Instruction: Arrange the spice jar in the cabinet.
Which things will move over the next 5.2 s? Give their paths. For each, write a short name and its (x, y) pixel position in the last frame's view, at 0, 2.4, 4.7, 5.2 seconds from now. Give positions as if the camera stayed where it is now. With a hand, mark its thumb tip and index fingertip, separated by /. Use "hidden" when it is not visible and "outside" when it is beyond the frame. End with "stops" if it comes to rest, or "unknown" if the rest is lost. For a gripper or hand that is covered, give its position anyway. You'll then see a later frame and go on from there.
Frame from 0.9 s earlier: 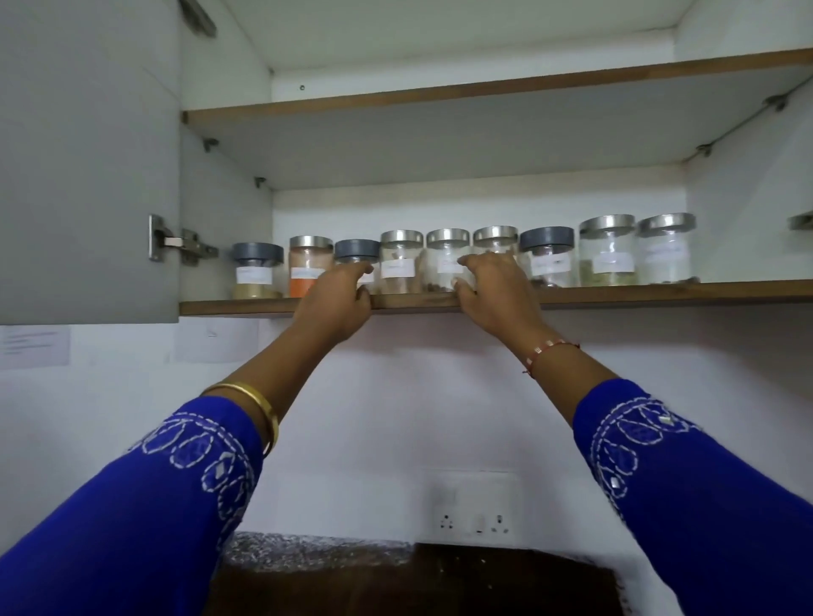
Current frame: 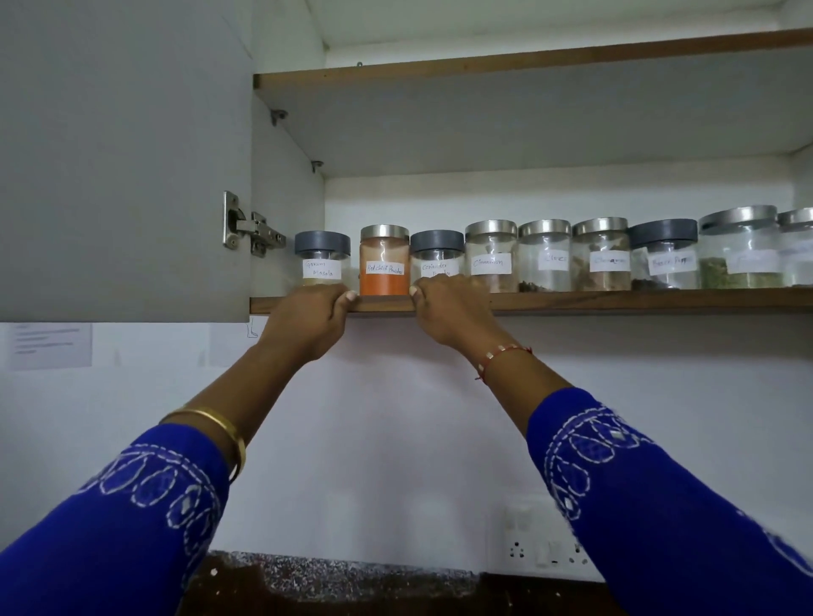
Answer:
grey-lidded garam masala jar: (323, 262) (336, 274) stops
left hand: (346, 284)/(349, 296) (346, 294)/(345, 300) (444, 294)/(439, 295) unknown
right hand: (416, 281)/(419, 292) (382, 273)/(384, 272) (490, 291)/(493, 296) unknown

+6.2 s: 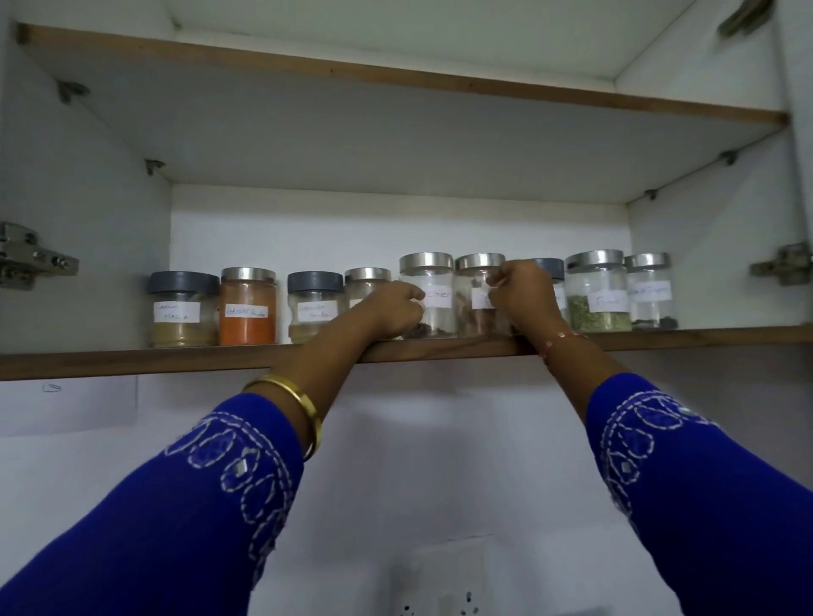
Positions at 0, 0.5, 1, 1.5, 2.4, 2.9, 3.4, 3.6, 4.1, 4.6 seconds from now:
steel-lidded cloves jar: (428, 295) (427, 293) (427, 292) (427, 292) (411, 304) (414, 303) stops
steel-lidded cinnamon jar: (481, 295) (481, 291) (480, 291) (478, 289) (457, 304) (460, 303) (463, 302) stops
left hand: (417, 303)/(422, 291) (416, 317)/(415, 308) (420, 317)/(416, 311) (440, 312)/(434, 295) (435, 333)/(418, 325) unknown
right hand: (503, 291)/(490, 282) (499, 303)/(493, 296) (496, 304)/(490, 296) (477, 304)/(472, 289) (479, 333)/(479, 325) unknown

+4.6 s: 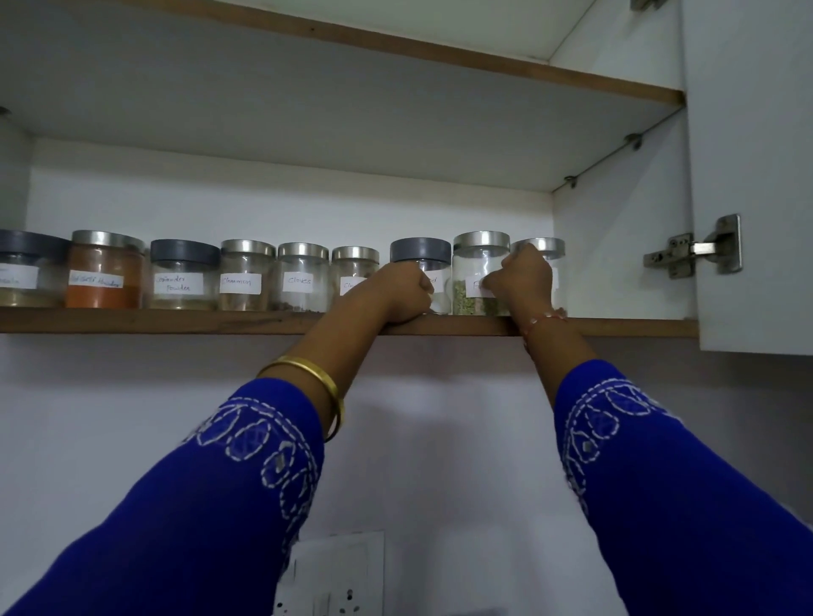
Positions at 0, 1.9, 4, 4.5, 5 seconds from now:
steel-lidded fennel jar: (480, 274) (457, 287) (452, 280) stops
steel-lidded black pepper jar: (544, 271) (544, 271) (512, 287) stops
left hand: (424, 292)/(432, 284) (438, 293)/(432, 303) (506, 305)/(499, 313) unknown
right hand: (496, 279)/(506, 260) (484, 286)/(473, 288) (529, 312)/(518, 301) unknown

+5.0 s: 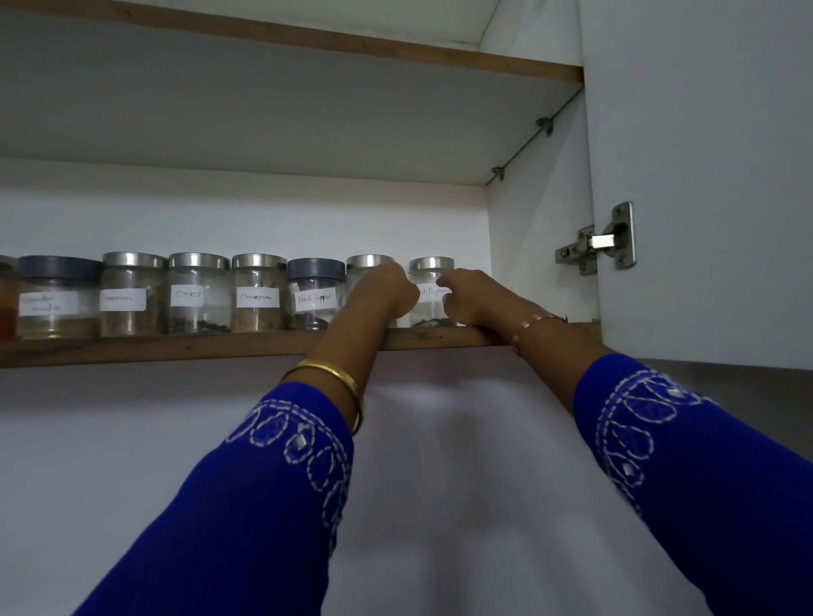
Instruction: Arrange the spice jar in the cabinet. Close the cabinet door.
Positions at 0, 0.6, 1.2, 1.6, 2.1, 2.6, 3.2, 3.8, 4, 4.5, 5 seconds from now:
left hand: (400, 281)/(396, 287) (397, 325)/(406, 297) (245, 352)/(278, 302) outside unknown
right hand: (450, 293)/(442, 283) (461, 326)/(461, 297) (445, 334)/(456, 273) (298, 391)/(346, 303) unknown

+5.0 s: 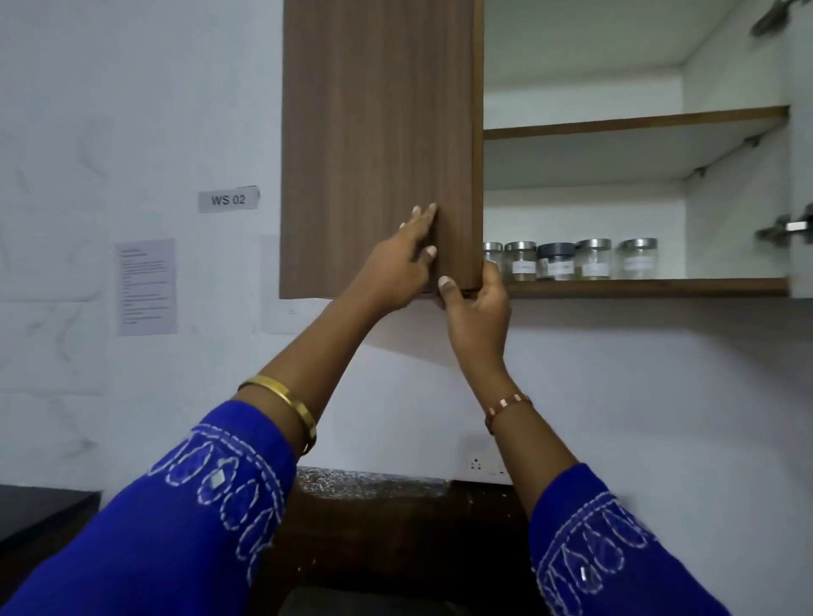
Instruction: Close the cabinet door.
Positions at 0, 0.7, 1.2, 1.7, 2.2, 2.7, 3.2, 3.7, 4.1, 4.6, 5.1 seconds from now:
wood-grain cabinet door: (381, 133) (405, 174) (401, 188) (395, 197) (389, 211) (425, 203) stops
wood-grain cabinet door: (802, 140) (802, 140) (802, 140) (802, 140) (802, 140) (802, 140) (802, 140) outside outside outside (753, 98)
left hand: (431, 246)/(428, 197) (481, 285)/(479, 245) (485, 292)/(482, 252) (485, 298)/(483, 259) (487, 299)/(483, 259) (559, 279)/(560, 245) outside outside outside outside (732, 163)/(685, 115)
right hand: (442, 276)/(452, 256) (498, 292)/(501, 285) (500, 292)/(503, 294) (497, 294)/(500, 298) (499, 291)/(513, 299) (601, 265)/(610, 254) outside outside outside outside (709, 239)/(743, 195)

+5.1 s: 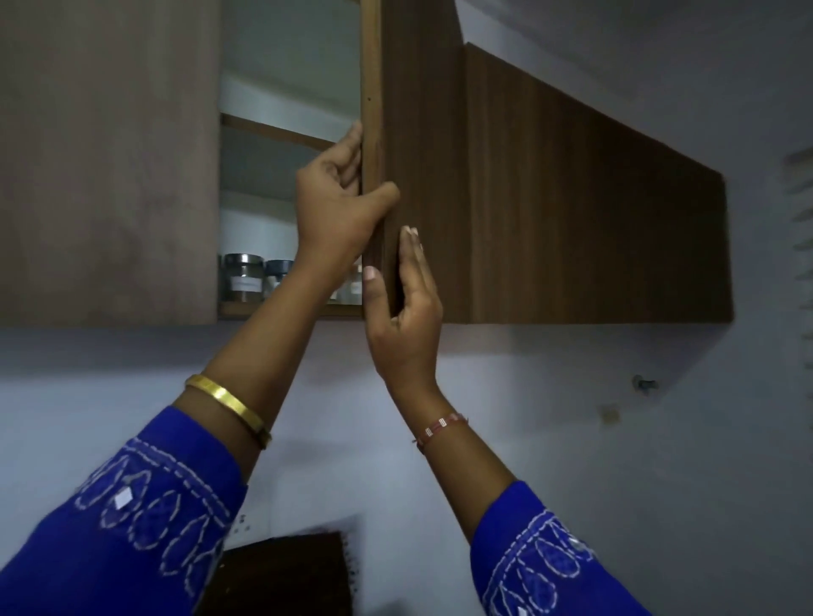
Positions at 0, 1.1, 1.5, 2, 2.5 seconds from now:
wood-grain cabinet door: (417, 146) (386, 198) (371, 216) (361, 232) (371, 234)
left hand: (389, 194)/(354, 135) (196, 280)/(208, 243) (214, 304)/(207, 262) (216, 309)/(212, 270) (205, 324)/(202, 283)
right hand: (370, 268)/(402, 229) (214, 313)/(244, 267) (218, 311)/(239, 270) (221, 313)/(239, 272) (216, 327)/(237, 282)

